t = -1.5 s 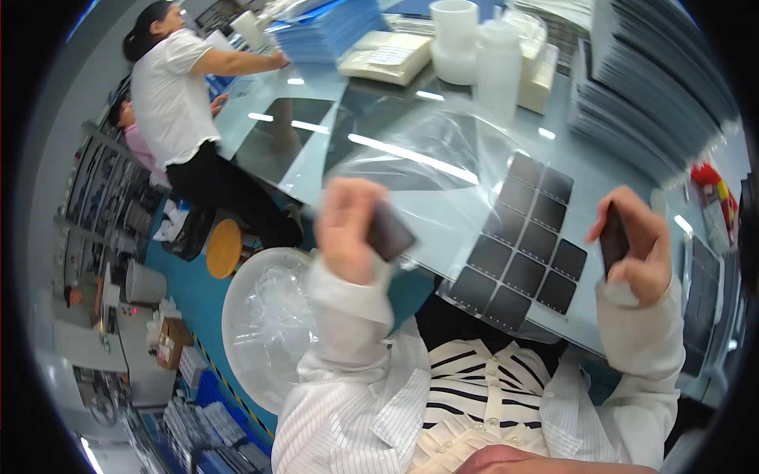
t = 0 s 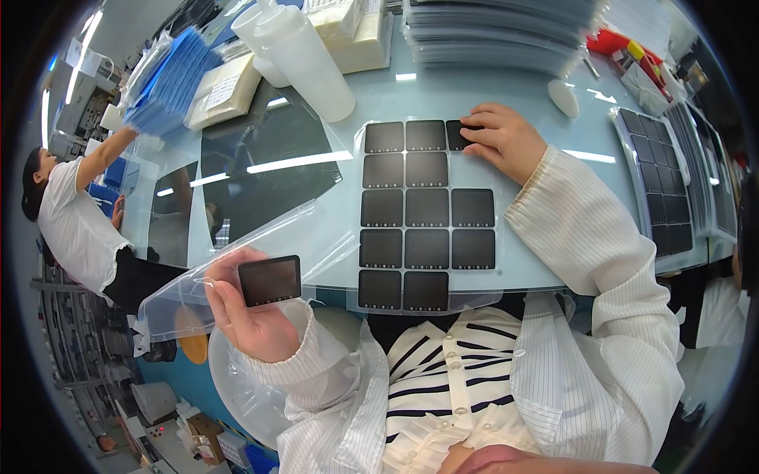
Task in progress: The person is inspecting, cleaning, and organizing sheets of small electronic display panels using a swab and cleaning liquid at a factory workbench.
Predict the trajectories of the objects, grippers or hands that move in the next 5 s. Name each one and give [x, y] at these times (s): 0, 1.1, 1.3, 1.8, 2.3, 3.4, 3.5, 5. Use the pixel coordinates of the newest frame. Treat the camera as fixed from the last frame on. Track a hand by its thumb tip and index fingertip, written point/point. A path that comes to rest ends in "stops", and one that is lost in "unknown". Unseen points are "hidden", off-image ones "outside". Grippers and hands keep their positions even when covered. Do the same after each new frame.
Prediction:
small dark display panel: [464, 134] [416, 184] [416, 184] [416, 184] [416, 184] [416, 184] [416, 184] [463, 138]
small dark display panel: [269, 281] [388, 263] [396, 263] [429, 259] [467, 188] [496, 178] [491, 177] [469, 166]
clear plastic film: [225, 278] [257, 316] [256, 307] [297, 316] [175, 310] hidden hidden hidden
left hand: [210, 286]/[237, 253] [291, 314]/[302, 246] [302, 303]/[310, 246] [330, 314]/[338, 270] [178, 312]/[177, 285] [219, 365]/[215, 363] [215, 364]/[212, 362] [348, 294]/[360, 283]
right hand: [472, 151]/[466, 132] [363, 340]/[313, 259] [376, 344]/[323, 263] [414, 354]/[353, 298] [439, 320]/[397, 227] [495, 201]/[494, 157] [491, 200]/[491, 157] [504, 127]/[501, 124]

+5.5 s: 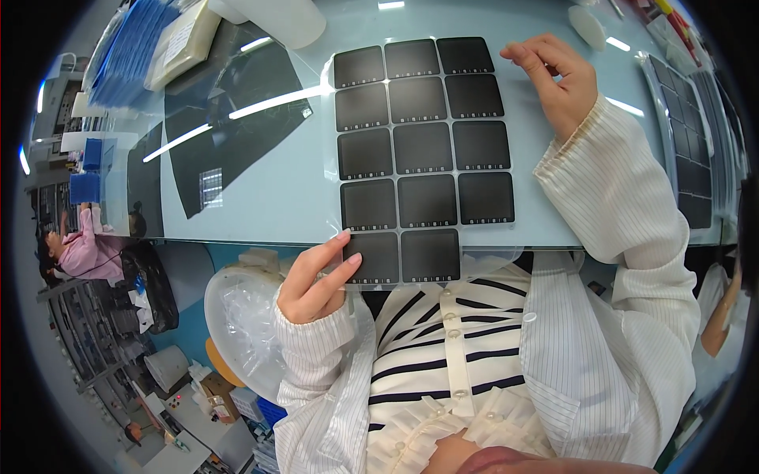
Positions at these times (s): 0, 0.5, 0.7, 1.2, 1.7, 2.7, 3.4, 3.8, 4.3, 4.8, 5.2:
small dark display panel: [464, 56] [464, 54] [466, 57] [462, 66] [271, 112] [257, 40] stops
small dark display panel: [473, 96] [474, 95] [476, 98] [467, 109] [272, 149] [257, 64] stops
clear sheet of dark display panels: [423, 154] [423, 153] [423, 155] [410, 161] [242, 196] [231, 111] stops
clear sheet of dark display panels: hidden hidden hidden hidden hidden hidden hidden hidden [257, 96] [474, 245] [462, 235]
small dark display panel: hidden hidden hidden hidden hidden hidden hidden hidden hidden [470, 256] [464, 233]
left hand: [337, 264]/[354, 254] [330, 279]/[337, 255] [339, 263]/[315, 226] [341, 259]/[315, 220] [201, 266]/[204, 255] [224, 173]/[224, 161] [427, 194]/[435, 180] [428, 199]/[433, 185] [371, 173]/[413, 158] [267, 226]/[343, 148] [337, 222]/[342, 190]

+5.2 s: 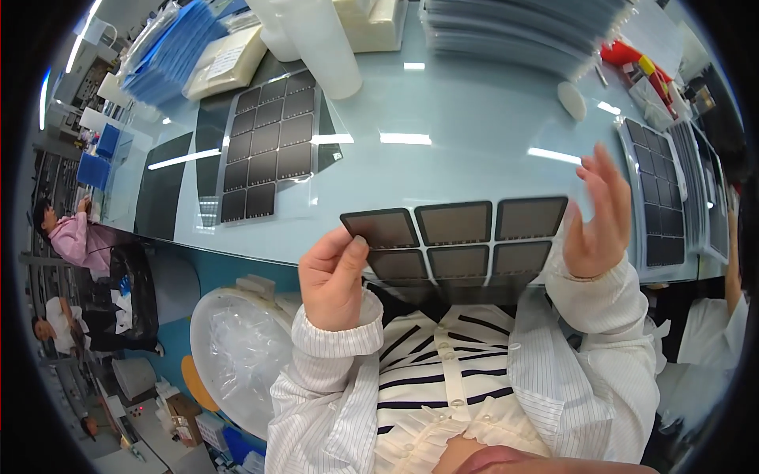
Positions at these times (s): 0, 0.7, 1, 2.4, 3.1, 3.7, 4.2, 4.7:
clear sheet of dark display panels: [457, 263] [467, 247] [475, 250] [446, 255] [418, 255] [427, 238] [434, 225] [419, 236]
small dark display panel: [522, 257] [524, 248] [534, 247] [512, 260] [487, 269] [501, 250] [517, 219] [499, 246]
small dark display panel: [458, 262] [468, 249] [480, 255] [449, 265] [416, 268] [426, 249] [436, 214] [417, 232]
left hand: [358, 244]/[364, 220] [367, 235]/[364, 222] [375, 242]/[374, 245] [328, 243]/[330, 248] [291, 246]/[300, 247] [273, 245]/[306, 237] [316, 248]/[324, 275] [293, 257]/[312, 265]
right hand: [576, 194]/[586, 164] [547, 223]/[540, 225] [556, 222]/[553, 228] [532, 246]/[551, 252] [506, 269]/[522, 258] [533, 221]/[531, 219] [563, 191]/[552, 188] [547, 212]/[545, 237]

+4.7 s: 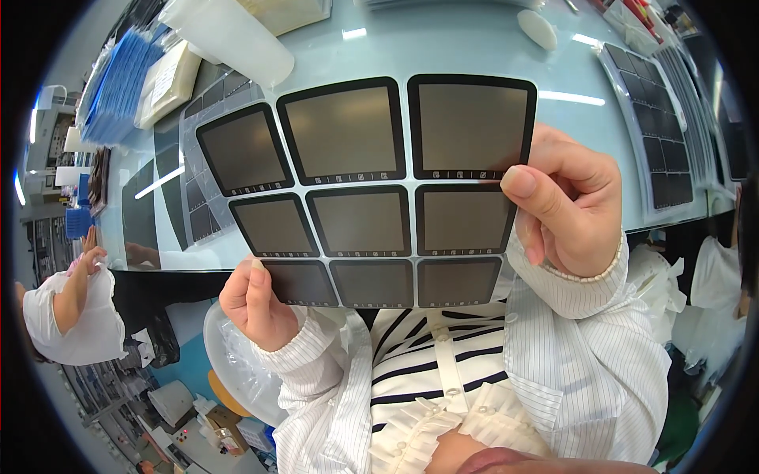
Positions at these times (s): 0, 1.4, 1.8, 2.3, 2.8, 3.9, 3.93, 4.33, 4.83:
clear sheet of dark display panels: [362, 225] [349, 213] [339, 231] [389, 215] [416, 211] [394, 251] [393, 249] [417, 223] [441, 243]
small dark display panel: [464, 219] [430, 214] [420, 244] [370, 296] [290, 248] [253, 307] [252, 305] [299, 260] [334, 257]
small dark display panel: [359, 220] [333, 208] [332, 236] [382, 196] [412, 186] [396, 228] [395, 225] [427, 185] [469, 223]
left hand: [250, 269]/[273, 272] [274, 225]/[280, 227] [410, 294]/[364, 257] [379, 295]/[344, 321] [259, 230]/[293, 205] [268, 276]/[281, 287] [268, 273]/[280, 285] [315, 224]/[320, 235] [360, 230]/[358, 229]
right hand: [514, 171]/[519, 202] [457, 165]/[481, 196] [439, 191]/[457, 215] [470, 125]/[473, 163] [531, 116]/[508, 136] [572, 138]/[527, 142] [579, 138]/[515, 143] [560, 264]/[451, 160] [499, 195]/[482, 194]

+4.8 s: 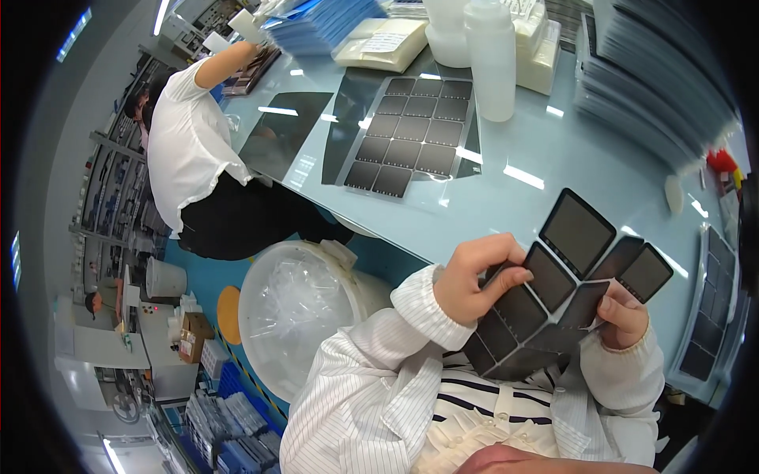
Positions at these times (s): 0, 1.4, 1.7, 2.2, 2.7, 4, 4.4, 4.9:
clear sheet of dark display panels: [560, 308] [549, 296] [560, 295] [595, 292] [592, 302] [599, 279] [586, 271] [560, 248]
small dark display panel: [489, 276] [497, 281] [428, 276] [491, 290] [472, 304] [463, 299] [438, 285] [414, 285]
small dark display panel: [584, 305] [533, 305] [475, 267] [494, 289] [473, 305] [465, 300] [440, 286] [416, 286]
left hand: [520, 269]/[519, 268] [540, 312]/[518, 301] [474, 261]/[456, 269] [514, 260]/[520, 268] [506, 310]/[498, 308] [499, 306]/[479, 305] [469, 289]/[448, 293] [426, 260]/[417, 273]
right hand: [606, 297]/[594, 292] [608, 271]/[586, 261] [645, 249]/[621, 242] [681, 269]/[663, 246] [688, 272]/[667, 255] [714, 238]/[683, 224] [706, 228]/[689, 204] [679, 185]/[660, 172]

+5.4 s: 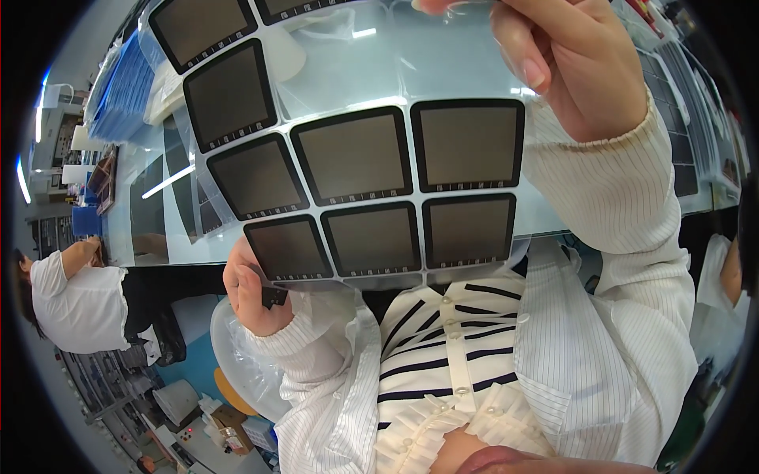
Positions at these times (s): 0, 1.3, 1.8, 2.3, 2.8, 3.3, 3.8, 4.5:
clear sheet of dark display panels: [353, 154] [430, 115] [394, 88] [373, 94] [384, 96] [409, 136] [414, 151] [416, 167]
small dark display panel: [274, 296] [279, 250] [261, 262] [261, 288] [257, 296] [294, 286] [314, 289] [317, 309]
small dark display panel: [276, 296] [280, 250] [262, 262] [262, 288] [258, 296] [295, 286] [315, 289] [318, 309]
left hand: [241, 266]/[270, 270] [312, 224]/[308, 242] [249, 207]/[264, 240] [230, 243]/[240, 186] [218, 249]/[254, 263] [295, 228]/[304, 263] [318, 238]/[317, 274] [327, 263]/[334, 294]

